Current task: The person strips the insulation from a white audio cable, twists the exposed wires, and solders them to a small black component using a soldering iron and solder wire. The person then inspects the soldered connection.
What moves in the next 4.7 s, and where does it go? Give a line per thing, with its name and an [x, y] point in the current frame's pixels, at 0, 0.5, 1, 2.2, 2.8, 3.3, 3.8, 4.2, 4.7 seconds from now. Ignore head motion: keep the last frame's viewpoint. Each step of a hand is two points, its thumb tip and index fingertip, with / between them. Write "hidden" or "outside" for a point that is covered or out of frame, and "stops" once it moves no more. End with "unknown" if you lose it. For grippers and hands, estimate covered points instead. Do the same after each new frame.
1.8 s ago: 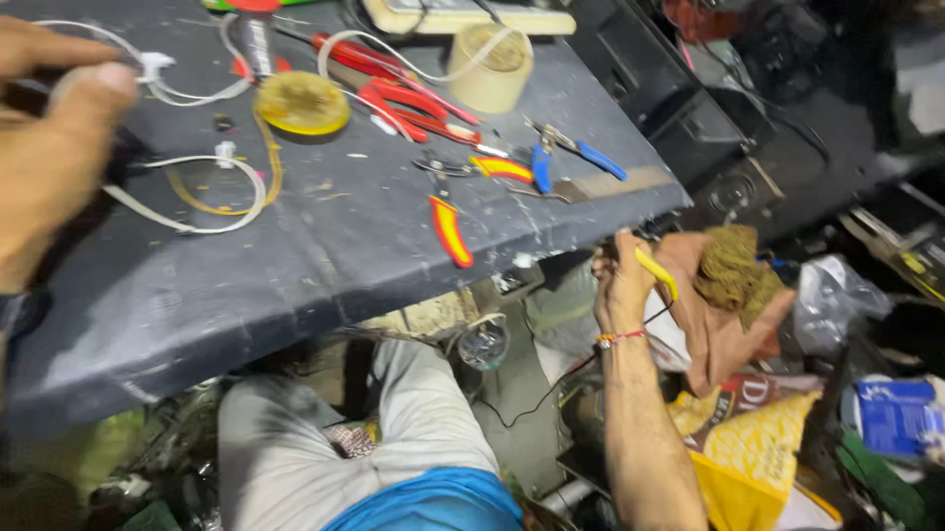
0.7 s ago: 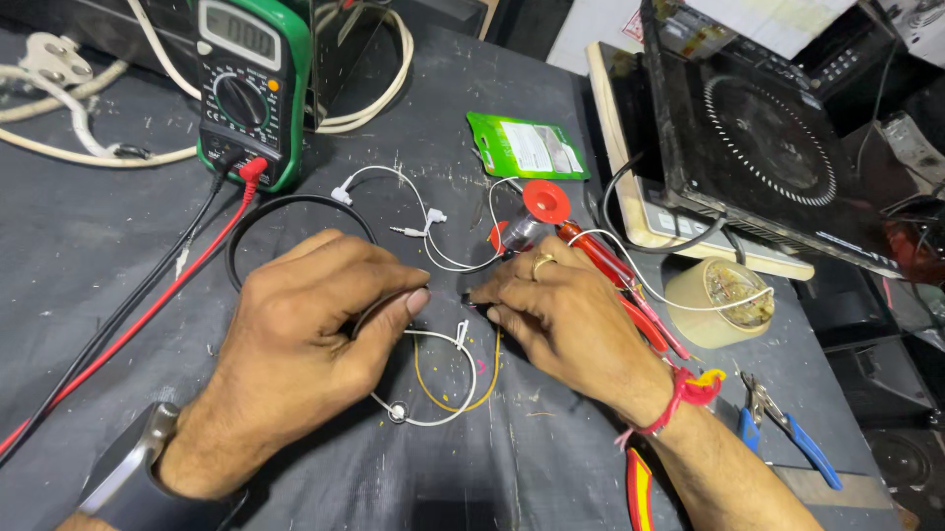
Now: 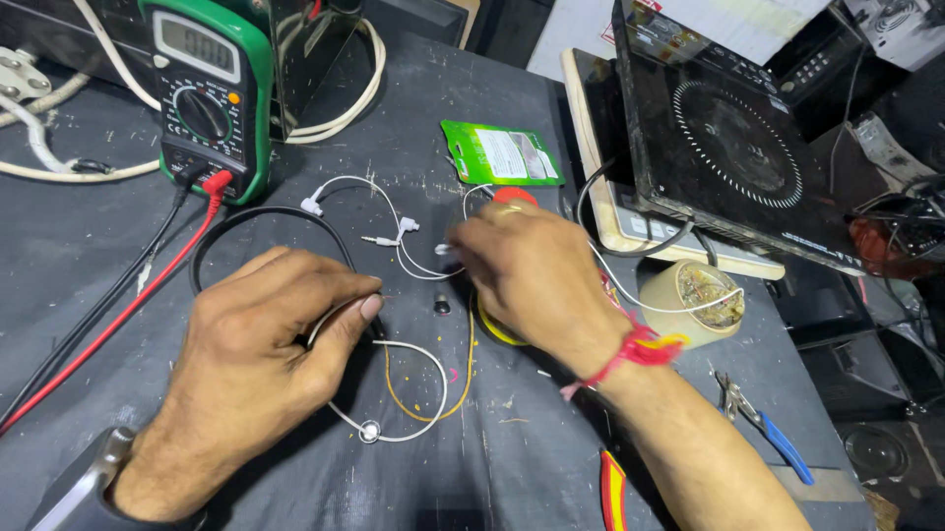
small black earbud speaker: [442, 305] [415, 305] [446, 336] [464, 297] [470, 298] [469, 300] [470, 298] [457, 309] [457, 307]
left hand: [368, 308]/[370, 289] [375, 322]/[375, 308] [402, 304]/[405, 294] [439, 295]/[454, 289] [445, 300]/[457, 283] [431, 300]/[437, 288] [442, 323]/[439, 303] [442, 326]/[438, 321] [444, 330]/[440, 319]
right hand: [465, 260]/[466, 249] [459, 318]/[426, 302] [447, 359]/[447, 327] [447, 334]/[472, 293] [461, 334]/[456, 288] [462, 331]/[457, 293] [464, 334]/[462, 291] [457, 339]/[454, 300] [459, 339]/[451, 300]

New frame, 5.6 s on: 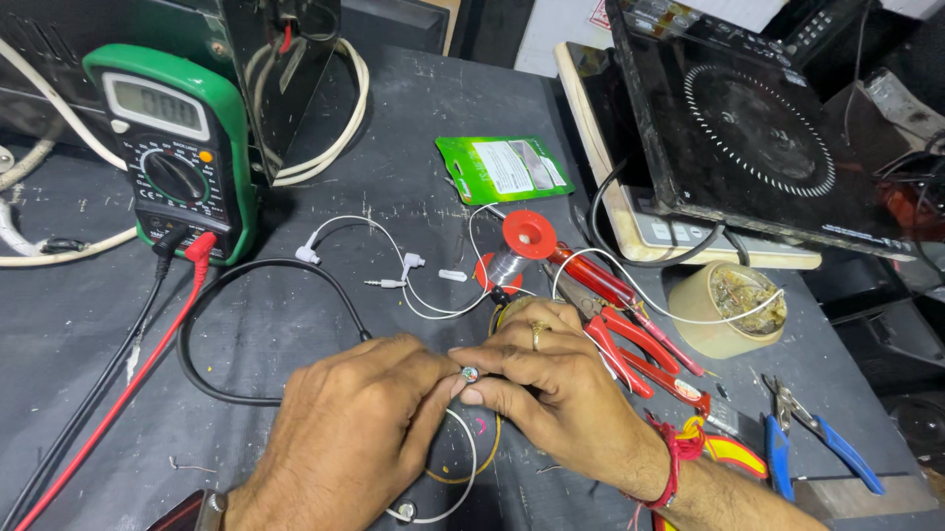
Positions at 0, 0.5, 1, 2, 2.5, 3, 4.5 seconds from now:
white audio cable: [474, 463] [474, 463] [479, 459] [490, 489] [497, 487] [498, 484] [487, 503]
small black earbud speaker: [468, 375] [476, 371] [479, 366] [475, 387] [471, 397] [473, 401] [464, 421]
left hand: [453, 393]/[444, 379] [435, 372]/[446, 375] [435, 354]/[459, 359] [460, 401]/[442, 393] [457, 416]/[445, 402] [459, 413]/[448, 401] [449, 427]/[438, 416]
right hand: [467, 401]/[457, 360] [473, 399]/[465, 359] [480, 400]/[471, 358] [473, 415]/[471, 372] [471, 428]/[468, 385] [481, 428]/[468, 379] outside/[819, 524]

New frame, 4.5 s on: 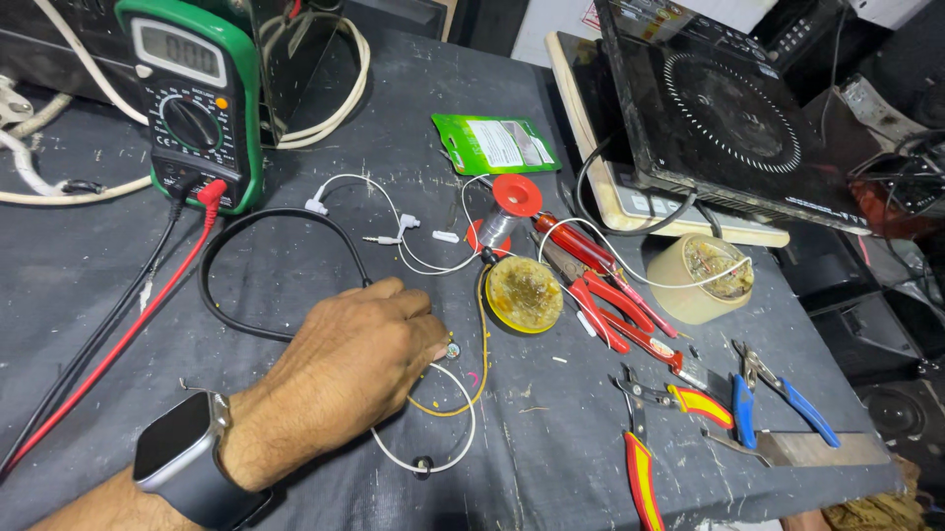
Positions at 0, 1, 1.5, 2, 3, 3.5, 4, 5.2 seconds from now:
yellow soldering iron: hidden [616, 477] [632, 474] [634, 474] [625, 483] [625, 486] [648, 477] [611, 444]
left hand: [438, 355]/[428, 347] [420, 362]/[416, 359] [418, 368]/[419, 356] [428, 368]/[418, 364] [426, 369]/[420, 358] [427, 369]/[423, 357] [436, 339]/[425, 345] [452, 334]/[464, 327]
right hand: [824, 507]/[783, 475] [640, 513]/[622, 493] [654, 465]/[638, 466] [651, 466]/[637, 467] [639, 472]/[627, 472] [639, 475]/[628, 474] [642, 470]/[632, 469] [624, 472]/[634, 425]

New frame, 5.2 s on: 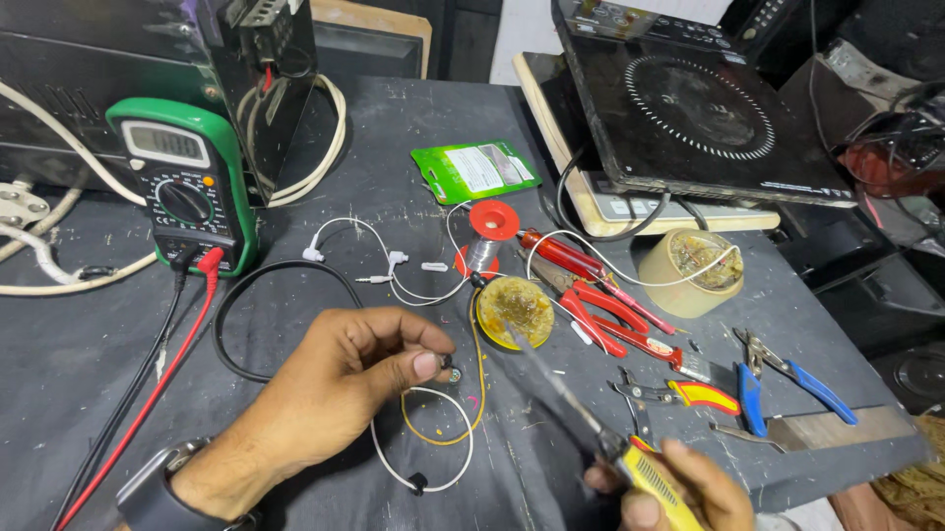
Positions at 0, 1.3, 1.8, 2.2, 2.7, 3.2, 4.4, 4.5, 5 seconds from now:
yellow soldering iron: [620, 451] [543, 369] [546, 359] [538, 348] [540, 343] [650, 399] [619, 505] [615, 503] [609, 500]
white audio cable: [470, 438] [456, 450] [452, 455] [457, 458] [463, 447] stops
small black earbud speaker: [453, 375] [463, 399] [469, 411] [461, 403] [451, 393] [448, 373] stops
left hand: [435, 365]/[449, 357] [453, 398]/[467, 398] [459, 418]/[467, 417] [455, 412]/[458, 399] [436, 392]/[439, 380] [425, 382]/[433, 367] [418, 382]/[426, 376] [416, 383]/[424, 378] [418, 389]/[421, 383]
right hand: [635, 478]/[642, 430] [486, 419]/[536, 347] [489, 421]/[543, 346] [485, 408]/[535, 335] [492, 398]/[543, 320] [591, 447]/[657, 398] [646, 506]/[628, 500] [643, 514]/[629, 486] outside/[627, 499]

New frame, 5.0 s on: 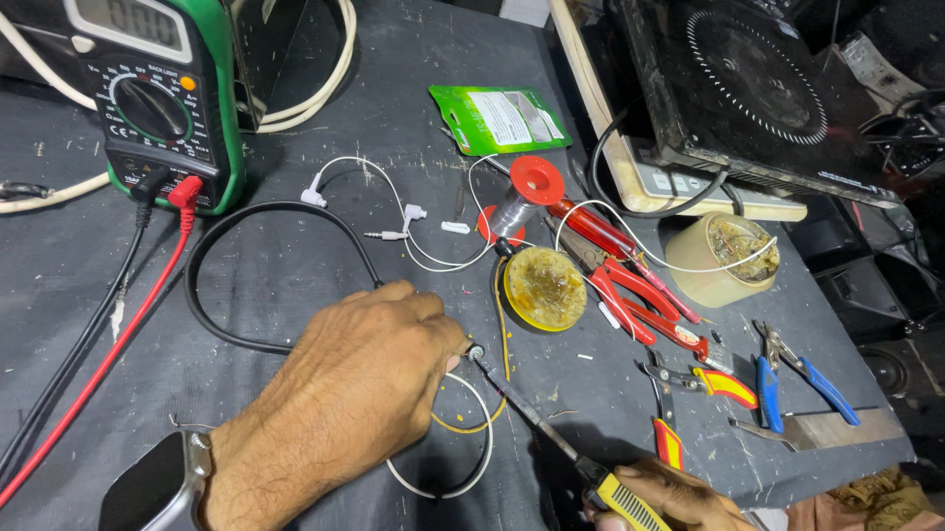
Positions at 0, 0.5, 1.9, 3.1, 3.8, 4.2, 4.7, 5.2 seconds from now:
yellow soldering iron: [600, 478] [620, 482] [643, 440] [528, 319] [523, 318] [526, 316] [678, 404] [635, 461]
left hand: [446, 366]/[448, 358] [441, 361]/[447, 355] [444, 358]/[449, 350] [456, 369]/[449, 357] [455, 359]/[460, 345] [459, 362]/[470, 345] [462, 354]/[463, 348] [466, 356]/[458, 352]
right hand: [623, 526]/[620, 479] [639, 496]/[614, 487] [635, 493]/[657, 439] [490, 364]/[514, 292] [489, 361]/[514, 290] [491, 363]/[519, 286] [600, 449]/[679, 383] [615, 506]/[621, 457]

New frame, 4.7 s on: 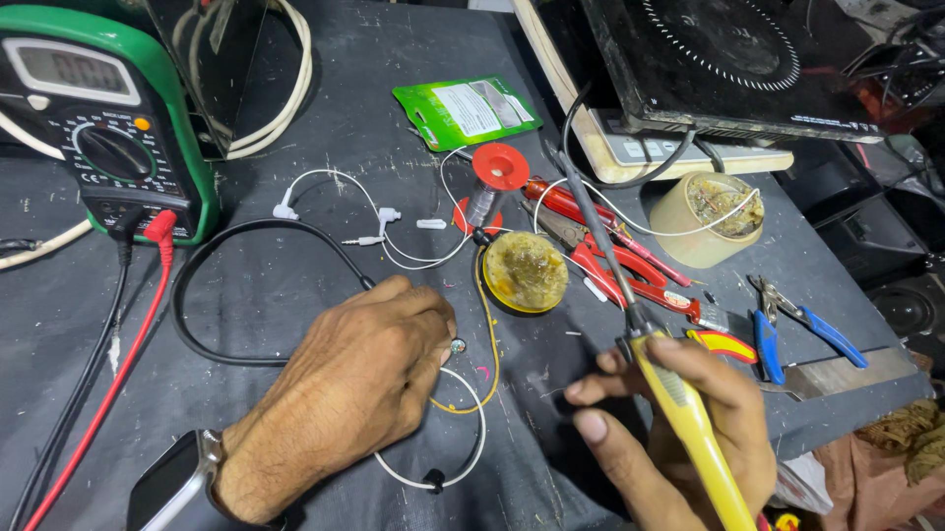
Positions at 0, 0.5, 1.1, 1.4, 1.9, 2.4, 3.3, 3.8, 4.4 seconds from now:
yellow soldering iron: [657, 369] [632, 430] [605, 470] [594, 465] [585, 466] [597, 469] outside [876, 495] [900, 494]
white audio cable: [483, 426] [484, 429] [482, 426] [481, 426] [482, 428] [482, 427] [481, 439] [503, 458] [527, 479]
small black earbud speaker: [458, 347] [460, 345] [458, 344] [455, 342] [455, 346] [454, 345] [460, 350] [484, 372] [512, 397]
right hand: [588, 423]/[655, 349] [618, 477]/[617, 428] [614, 508]/[625, 452] [601, 479]/[617, 448] [589, 480]/[609, 447] [608, 496]/[617, 451] outside [935, 510]/[901, 493] [857, 478]/[828, 470]

